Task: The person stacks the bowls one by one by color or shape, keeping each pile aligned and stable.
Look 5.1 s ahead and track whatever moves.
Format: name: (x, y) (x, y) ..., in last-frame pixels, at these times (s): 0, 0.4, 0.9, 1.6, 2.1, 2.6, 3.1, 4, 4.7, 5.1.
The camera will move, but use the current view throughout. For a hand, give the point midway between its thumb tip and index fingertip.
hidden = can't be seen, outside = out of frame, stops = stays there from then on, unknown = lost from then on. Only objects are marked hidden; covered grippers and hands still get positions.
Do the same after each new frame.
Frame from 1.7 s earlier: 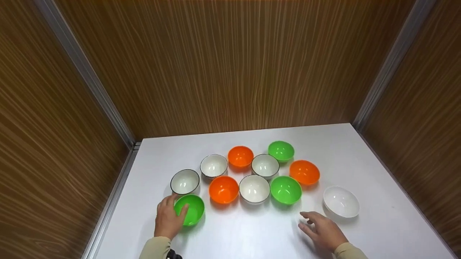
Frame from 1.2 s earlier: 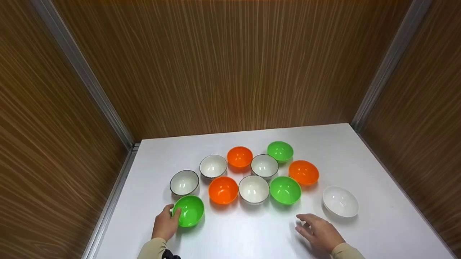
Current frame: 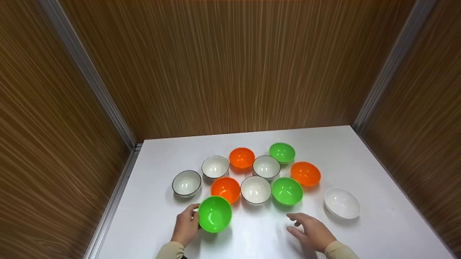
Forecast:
green plastic bowl: (215, 214) (240, 219) (255, 220) (259, 222) (261, 223) (261, 224) stops
left hand: (204, 206) (229, 207) (244, 206) (258, 219) (259, 222) (258, 223) (244, 210) (218, 194) stops
right hand: (290, 219) (275, 219) (274, 209) (276, 209) (277, 211) (277, 214) (284, 214) stops

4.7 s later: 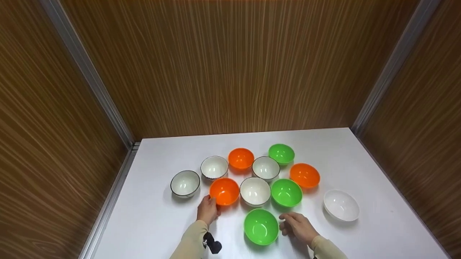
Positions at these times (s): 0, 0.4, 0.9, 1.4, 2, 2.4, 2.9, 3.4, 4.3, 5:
orange plastic bowl: (224, 192) (224, 193) (224, 191) (245, 193) (261, 200) (261, 206) (263, 216) (263, 220) (262, 222) (260, 223)
left hand: (217, 194) (217, 195) (218, 195) (234, 190) (253, 195) (256, 206) (258, 215) (259, 220) stops
right hand: (285, 215) (286, 214) (287, 208) (281, 199) (274, 199) (273, 205) (274, 215) (274, 219) stops

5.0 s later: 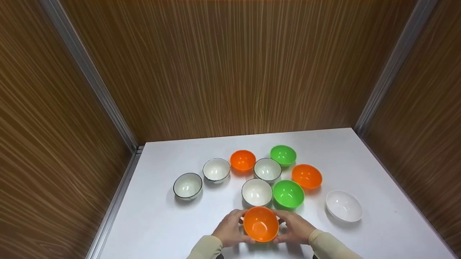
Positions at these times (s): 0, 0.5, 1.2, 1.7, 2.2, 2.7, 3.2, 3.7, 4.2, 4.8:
plain white bowl: (344, 206) (344, 206) (344, 206) (344, 206) (344, 206) (344, 206) (341, 207) (329, 212) (316, 219) (311, 221)
left hand: (257, 222) (258, 223) (256, 222) (254, 215) (264, 213) (264, 213) (262, 213) (258, 214) (254, 216) (254, 217)
right hand: (273, 223) (273, 223) (276, 222) (298, 207) (344, 187) (363, 196) (357, 202) (342, 205) (328, 208) (322, 209)

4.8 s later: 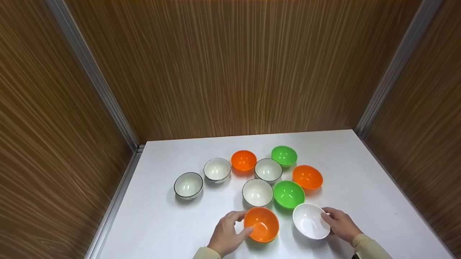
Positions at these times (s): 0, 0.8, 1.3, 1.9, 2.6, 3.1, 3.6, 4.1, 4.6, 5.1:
plain white bowl: (312, 222) (289, 211) (277, 212) (267, 217) (263, 220) stops
left hand: (255, 217) (261, 217) (264, 217) (262, 215) (259, 218) (259, 220) stops
right hand: (322, 210) (299, 198) (287, 198) (277, 201) (277, 204) (277, 208) stops

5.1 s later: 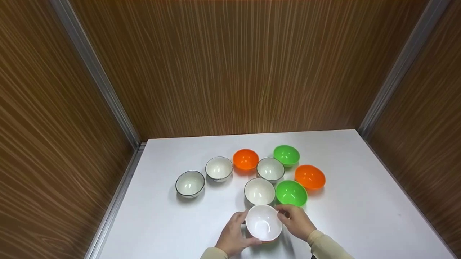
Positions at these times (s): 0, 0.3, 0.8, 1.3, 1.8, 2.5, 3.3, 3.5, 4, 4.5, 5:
green plastic bowl: (292, 194) (292, 194) (292, 194) (292, 194) (292, 194) (292, 195) (295, 194) (294, 190) (273, 194) (258, 203) (259, 205)
left hand: (259, 222) (259, 222) (259, 222) (254, 222) (244, 213) (243, 210) (248, 201) (251, 202) (255, 201) (254, 203) (255, 206)
right hand: (280, 209) (279, 209) (280, 210) (292, 201) (312, 196) (308, 197) (309, 195) (308, 192) (291, 191) (279, 197) (277, 206)

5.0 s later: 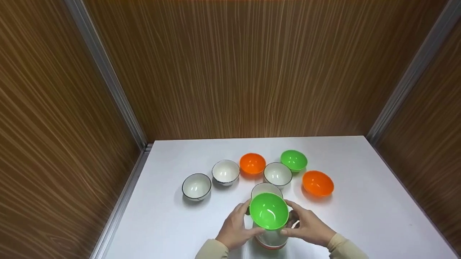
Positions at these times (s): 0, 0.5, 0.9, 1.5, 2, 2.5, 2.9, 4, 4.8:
green plastic bowl: (269, 212) (270, 214) (272, 220) (272, 225) stops
left hand: (262, 211) (263, 214) (266, 219) (266, 224) (267, 226) (267, 226) (267, 227) (264, 226) (259, 216)
right hand: (285, 212) (284, 216) (287, 222) (286, 226) (286, 229) (286, 230) (286, 230) (288, 228) (325, 195)

